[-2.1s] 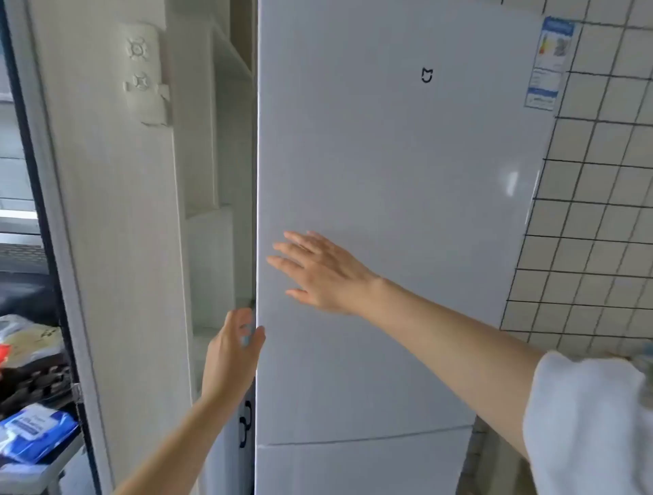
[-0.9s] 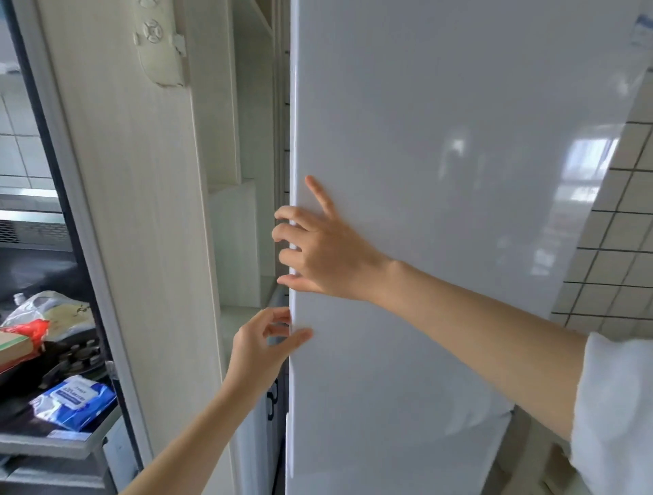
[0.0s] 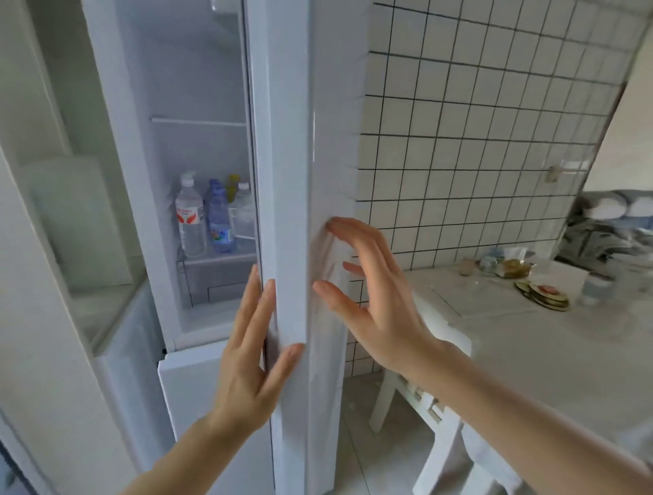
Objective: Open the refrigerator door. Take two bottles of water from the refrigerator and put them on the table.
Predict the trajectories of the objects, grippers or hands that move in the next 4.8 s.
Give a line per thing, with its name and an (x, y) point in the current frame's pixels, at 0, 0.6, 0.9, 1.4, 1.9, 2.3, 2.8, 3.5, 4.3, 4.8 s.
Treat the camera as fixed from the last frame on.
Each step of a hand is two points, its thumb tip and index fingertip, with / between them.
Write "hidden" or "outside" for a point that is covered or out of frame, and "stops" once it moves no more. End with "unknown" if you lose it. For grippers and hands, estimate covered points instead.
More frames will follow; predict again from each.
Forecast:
white upper refrigerator door: (311, 214) (490, 196) (476, 185) (464, 186) stops
left hand: (297, 334)/(270, 274) (573, 342)/(572, 281) (576, 320)/(585, 263) (559, 302)/(581, 255) (567, 320)/(568, 285) (503, 340)/(502, 318) (308, 315)/(307, 298) (215, 256)/(210, 244) (205, 232)/(183, 223) (207, 233)/(188, 224)
right hand: (317, 276)/(330, 224) (609, 263)/(589, 259) (626, 237)/(609, 241) (608, 231)/(604, 219) (642, 263)/(641, 241) (573, 316)/(561, 287) (348, 293)/(345, 275) (245, 240)/(250, 228) (213, 229)/(237, 213) (213, 229)/(233, 216)

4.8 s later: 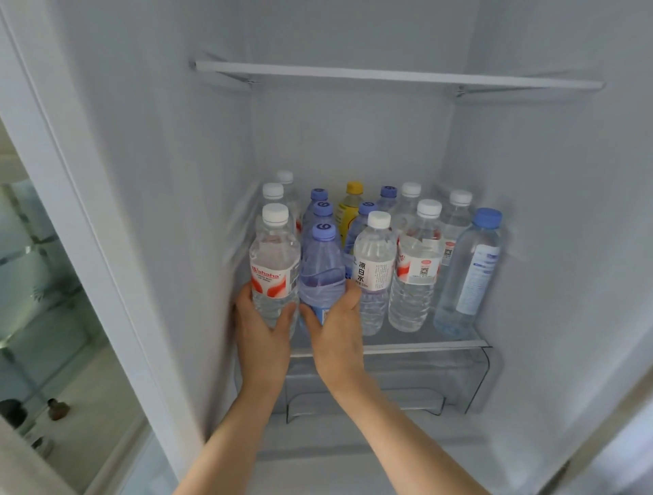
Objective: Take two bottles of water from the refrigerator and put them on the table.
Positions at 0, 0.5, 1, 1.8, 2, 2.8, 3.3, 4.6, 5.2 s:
clear water bottle with red and white label: (274, 272) (276, 301) (313, 395) hidden hidden hidden hidden outside outside
blue-tinted Ganten water bottle: (322, 276) (334, 296) (414, 447) hidden hidden hidden hidden outside outside
left hand: (292, 306)/(261, 283) (308, 323)/(273, 297) outside/(299, 416) unknown
right hand: (304, 302)/(343, 273) (308, 321)/(347, 283) outside/(444, 449) unknown

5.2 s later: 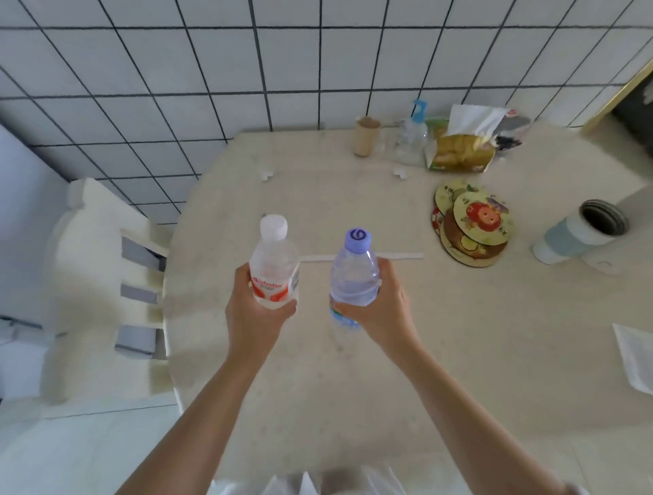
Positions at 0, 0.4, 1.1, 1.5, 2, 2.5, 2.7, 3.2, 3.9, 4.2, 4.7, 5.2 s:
clear water bottle with red and white label: (274, 270) (273, 252) (273, 256) (275, 254) (275, 254) (275, 254) (275, 254) hidden hidden hidden hidden hidden
blue-tinted Ganten water bottle: (354, 278) (332, 251) (321, 263) (322, 260) (322, 260) (322, 260) (322, 260) hidden hidden hidden hidden hidden
left hand: (298, 299)/(266, 272) (298, 272)/(263, 252) (296, 277)/(260, 250) (272, 288)/(256, 264) (246, 376)/(248, 363) outside outside outside unknown
right hand: (336, 304)/(359, 274) (320, 268)/(337, 241) (310, 281)/(324, 250) (323, 284)/(338, 259) (333, 369)/(339, 347) outside outside outside outside outside outside outside

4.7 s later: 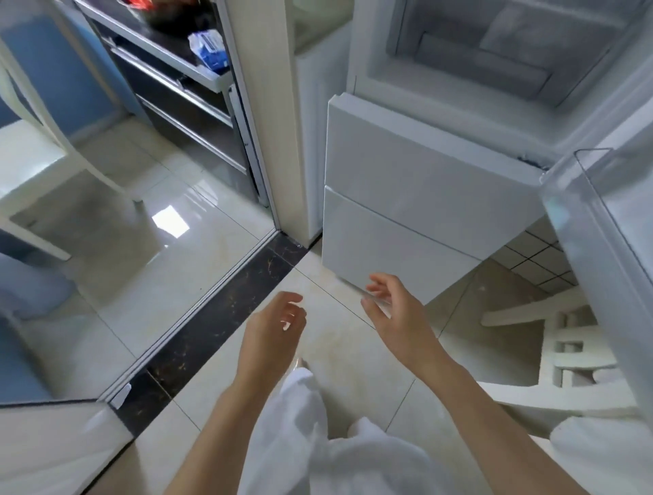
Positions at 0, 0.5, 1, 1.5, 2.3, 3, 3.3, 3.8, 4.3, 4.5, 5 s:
clear water bottle with white label and black characters: hidden outside outside outside outside outside (532, 43) (506, 305) outside outside outside
clear water bottle with red and white label: hidden outside outside outside outside outside (588, 72) (542, 390) outside outside outside
left hand: (297, 313)/(303, 302) (333, 128)/(339, 123) outside outside outside outside (528, 23)/outside (478, 324)/(524, 274) outside outside outside
right hand: (363, 297)/(368, 275) (393, 143)/(403, 129) outside outside outside outside (529, 39)/(591, 44) (477, 341)/(545, 397) outside outside outside

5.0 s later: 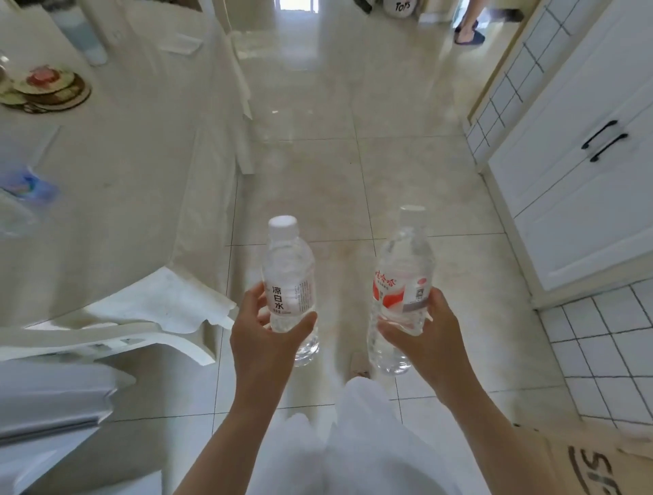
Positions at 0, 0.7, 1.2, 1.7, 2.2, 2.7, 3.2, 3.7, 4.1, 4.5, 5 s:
clear water bottle with white label and black characters: (290, 291) (224, 202) (104, 158) (53, 137) (20, 125) (29, 145) (29, 146) (21, 138) stops
clear water bottle with red and white label: (401, 291) (304, 135) (174, 80) (85, 60) (20, 62) (29, 94) (30, 98) (27, 96) (27, 96) (27, 96) hidden
left hand: (314, 315)/(276, 283) (254, 202)/(221, 200) (135, 146)/(104, 156) (81, 125)/(45, 130) (43, 111)/(7, 117) (43, 128)/(7, 138) (43, 126)/(9, 138) (65, 132)/(44, 137) (137, 156)/(124, 155) (236, 192)/(223, 188) (372, 224)/(365, 225)
right hand: (374, 327)/(401, 293) (300, 167)/(309, 145) (180, 111)/(181, 87) (103, 89)/(93, 63) (40, 87)/(18, 60) (44, 112)/(25, 91) (44, 114)/(28, 95) (81, 101)/(72, 92) (163, 122)/(152, 116) (221, 139)/(205, 139) (320, 189)/(305, 201)

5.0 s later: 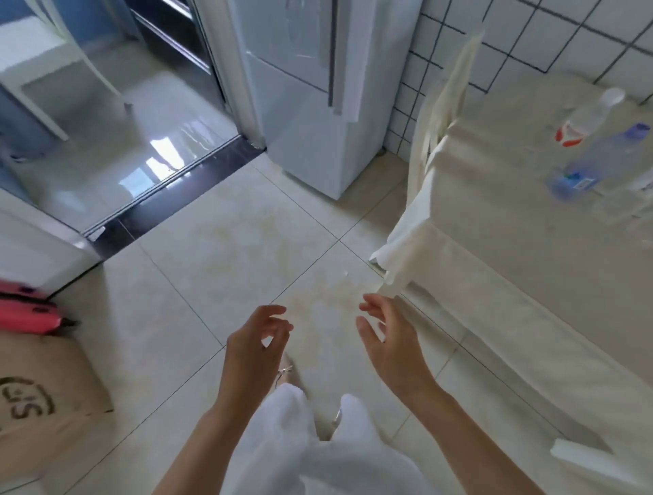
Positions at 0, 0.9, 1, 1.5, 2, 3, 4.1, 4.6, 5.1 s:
left hand: (283, 328)/(286, 315) (92, 229)/(92, 220) (100, 204)/(102, 196) (137, 75)/(137, 65) outside outside outside outside outside
right hand: (358, 316)/(361, 296) (152, 199)/(159, 188) (157, 176)/(163, 167) (184, 57)/(191, 51) outside outside outside outside outside

